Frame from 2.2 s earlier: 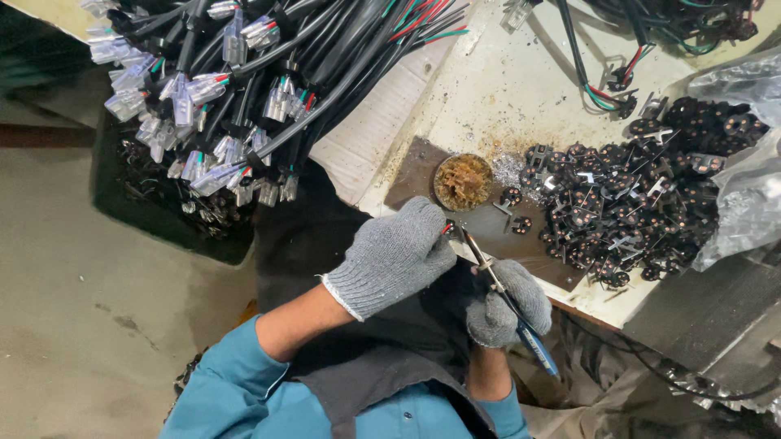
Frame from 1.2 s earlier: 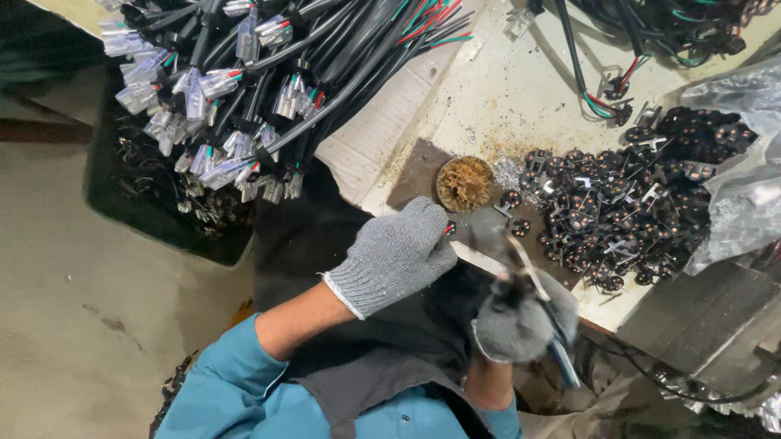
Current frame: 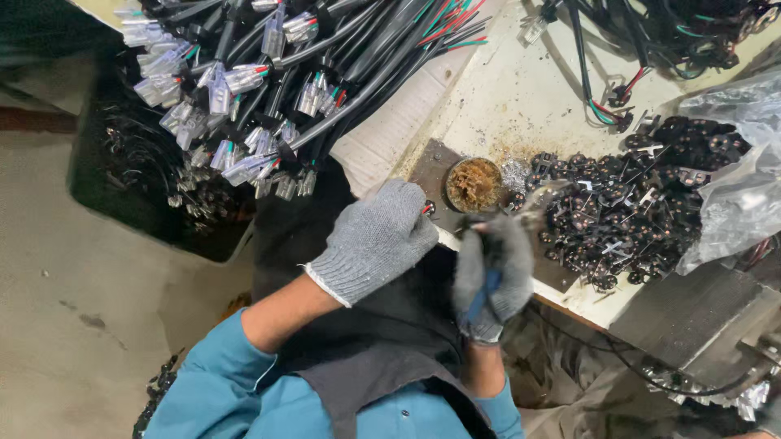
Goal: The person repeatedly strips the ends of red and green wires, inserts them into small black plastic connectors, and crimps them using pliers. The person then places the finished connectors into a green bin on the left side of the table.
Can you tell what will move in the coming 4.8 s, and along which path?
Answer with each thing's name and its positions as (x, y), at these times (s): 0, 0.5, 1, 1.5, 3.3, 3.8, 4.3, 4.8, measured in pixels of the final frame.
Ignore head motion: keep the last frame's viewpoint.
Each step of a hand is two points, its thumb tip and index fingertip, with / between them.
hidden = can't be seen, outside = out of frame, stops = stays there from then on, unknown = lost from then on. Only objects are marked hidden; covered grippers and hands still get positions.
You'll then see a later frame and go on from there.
blue-handled soldering iron: (503, 250) (543, 288) (535, 280) (515, 273) (507, 272) (523, 281) (516, 273) (506, 285)
black cable with red and green wires: (422, 211) (429, 223) (433, 223) (430, 225) hidden hidden hidden hidden
black cable with red and green wires: hidden hidden hidden hidden hidden hidden outside (440, 282)
small round black connector: (428, 207) (437, 219) (441, 218) (439, 221) hidden hidden hidden hidden
left hand: (426, 223)/(411, 214) (433, 234)/(420, 227) (435, 234)/(421, 227) (437, 233)/(421, 226) outside (376, 56)/(344, 29) outside (403, 313)/(418, 298)
right hand: (466, 243)/(495, 230) (522, 254)/(564, 250) (505, 256)/(548, 251) (498, 248)/(519, 247) (500, 245)/(516, 232) (511, 262)/(519, 246) (502, 238)/(518, 226) (485, 283)/(532, 266)

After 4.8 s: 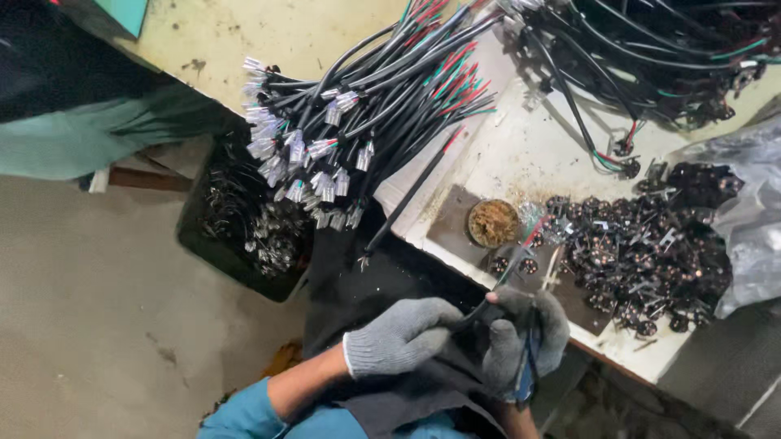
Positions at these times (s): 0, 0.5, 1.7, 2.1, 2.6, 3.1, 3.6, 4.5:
blue-handled soldering iron: (535, 323) (649, 360) (533, 330) (544, 332) (572, 317) (511, 298) (551, 351) (516, 348)
black cable with red and green wires: (470, 317) (440, 323) (468, 317) (471, 320) (469, 299) (457, 250) (469, 281) (462, 291)
left hand: (435, 344)/(449, 332) (439, 323)/(446, 323) (470, 329)/(462, 331) (480, 311)/(480, 303) (478, 299)/(476, 289) (473, 249)/(469, 246) (474, 280)/(471, 270) (484, 289)/(471, 279)
right hand: (515, 321)/(559, 304) (551, 309)/(573, 298) (485, 328)/(526, 303) (501, 318)/(546, 300) (522, 304)/(569, 292) (491, 278)/(502, 273) (541, 324)/(534, 307) (508, 340)/(517, 324)

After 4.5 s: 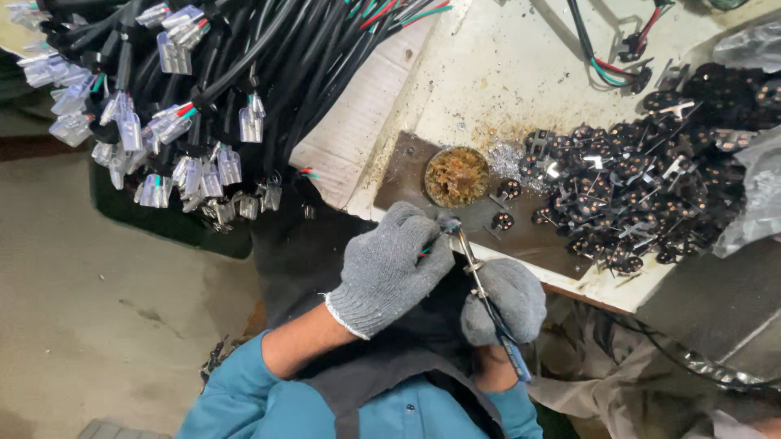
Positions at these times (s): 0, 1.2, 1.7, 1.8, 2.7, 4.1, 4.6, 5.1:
blue-handled soldering iron: (491, 305) (512, 298) (507, 297) (499, 300) (535, 283) (511, 242) (531, 249) (551, 270)
black cable with red and green wires: (425, 252) (428, 249) (430, 247) (429, 247) (429, 244) (410, 241) (410, 240) (438, 256)
small round black connector: (449, 224) (449, 224) (451, 224) (451, 222) (450, 222) (431, 219) (434, 219) (450, 232)
small round black connector: (502, 221) (502, 221) (502, 221) (502, 221) (502, 221) (490, 205) (496, 212) (499, 210)
left hand: (450, 247)/(434, 237) (453, 249)/(440, 229) (452, 249)/(437, 234) (450, 248)/(436, 234) (448, 240)/(433, 234) (429, 236)/(413, 231) (432, 239)/(416, 229) (445, 277)/(440, 258)
right hand: (481, 299)/(490, 275) (491, 290)/(500, 263) (482, 286)/(486, 264) (487, 281)/(486, 261) (530, 283)/(531, 251) (486, 218)/(503, 210) (502, 231)/(548, 216) (521, 253)/(541, 239)

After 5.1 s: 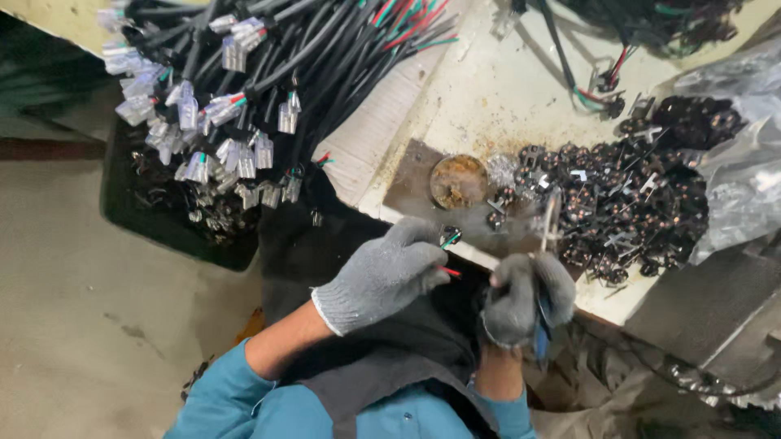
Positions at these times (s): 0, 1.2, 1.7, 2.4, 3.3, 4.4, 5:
blue-handled soldering iron: (543, 280) (533, 279) (516, 274) (466, 261) (511, 311) (516, 303) (482, 305)
black cable with red and green wires: (439, 259) (435, 259) (421, 216) (436, 231) stops
small round black connector: (451, 235) (447, 255) hidden hidden (446, 229) stops
left hand: (445, 279)/(442, 259) (439, 264)/(434, 257) (441, 216)/(423, 217) (433, 237)/(437, 230) (442, 247)/(426, 234) stops
right hand: (515, 264)/(534, 252) (503, 260)/(547, 254) (483, 255)/(507, 252) (435, 248)/(462, 236) (501, 286)/(499, 269) (496, 293)/(492, 272) (478, 283)/(478, 272)

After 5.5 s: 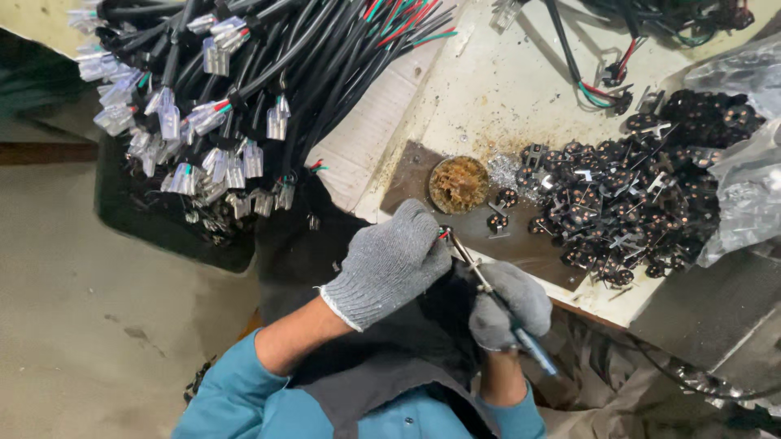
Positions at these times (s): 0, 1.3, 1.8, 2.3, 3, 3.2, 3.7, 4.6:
blue-handled soldering iron: (500, 305) (513, 260) (479, 264) (502, 274) (495, 265) (498, 280) (510, 262) (503, 275)
black cable with red and green wires: (438, 237) (406, 216) (408, 218) (408, 227) (391, 219) (362, 271) outside hidden
small round black connector: (444, 232) (418, 207) (420, 209) (422, 218) (428, 208) (392, 237) hidden hidden
small round black connector: (497, 222) (496, 222) (468, 232) (455, 226) stops
left hand: (446, 247)/(426, 240) (421, 222)/(403, 218) (420, 222)/(403, 217) (420, 228)/(404, 222) (400, 233)/(391, 213) (356, 279)/(368, 260) outside (389, 302)/(393, 298)
right hand: (484, 285)/(485, 270) (495, 241)/(503, 231) (464, 241)/(487, 234) (490, 250)/(507, 236) (489, 259)/(489, 230) (491, 250)/(506, 243) (492, 234)/(513, 223) (463, 275)/(490, 241)

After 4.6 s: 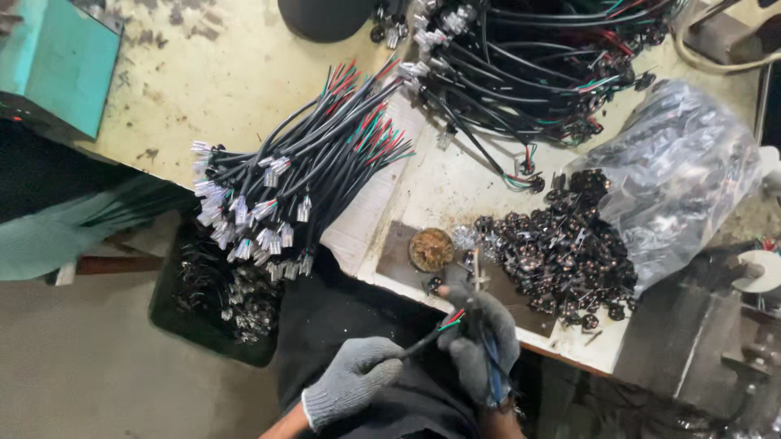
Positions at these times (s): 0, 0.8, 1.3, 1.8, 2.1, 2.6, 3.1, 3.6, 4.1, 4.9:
blue-handled soldering iron: (483, 329) (490, 360) (486, 361) (492, 331) (490, 333) (479, 346) (487, 346) (514, 347) (467, 325) (480, 367)
black cable with red and green wires: (412, 349) (450, 335) (442, 336) (433, 321) (431, 326) (420, 367) (407, 351) (400, 330) (386, 310) (373, 319)
left hand: (393, 365)/(397, 362) (450, 346)/(449, 340) (435, 352)/(436, 348) (428, 329)/(429, 327) (427, 326)/(425, 338) (411, 355)/(419, 356) (424, 340)/(426, 335) (418, 319)/(417, 316) (411, 293)/(406, 286) (431, 307)/(421, 299)
right hand: (452, 333)/(468, 301) (457, 340)/(473, 315) (455, 346)/(477, 323) (456, 326)/(482, 292) (450, 328)/(477, 298) (438, 361)/(470, 320) (447, 344)/(481, 310) (481, 327)/(524, 316) (449, 303)/(462, 286) (463, 353)/(471, 339)

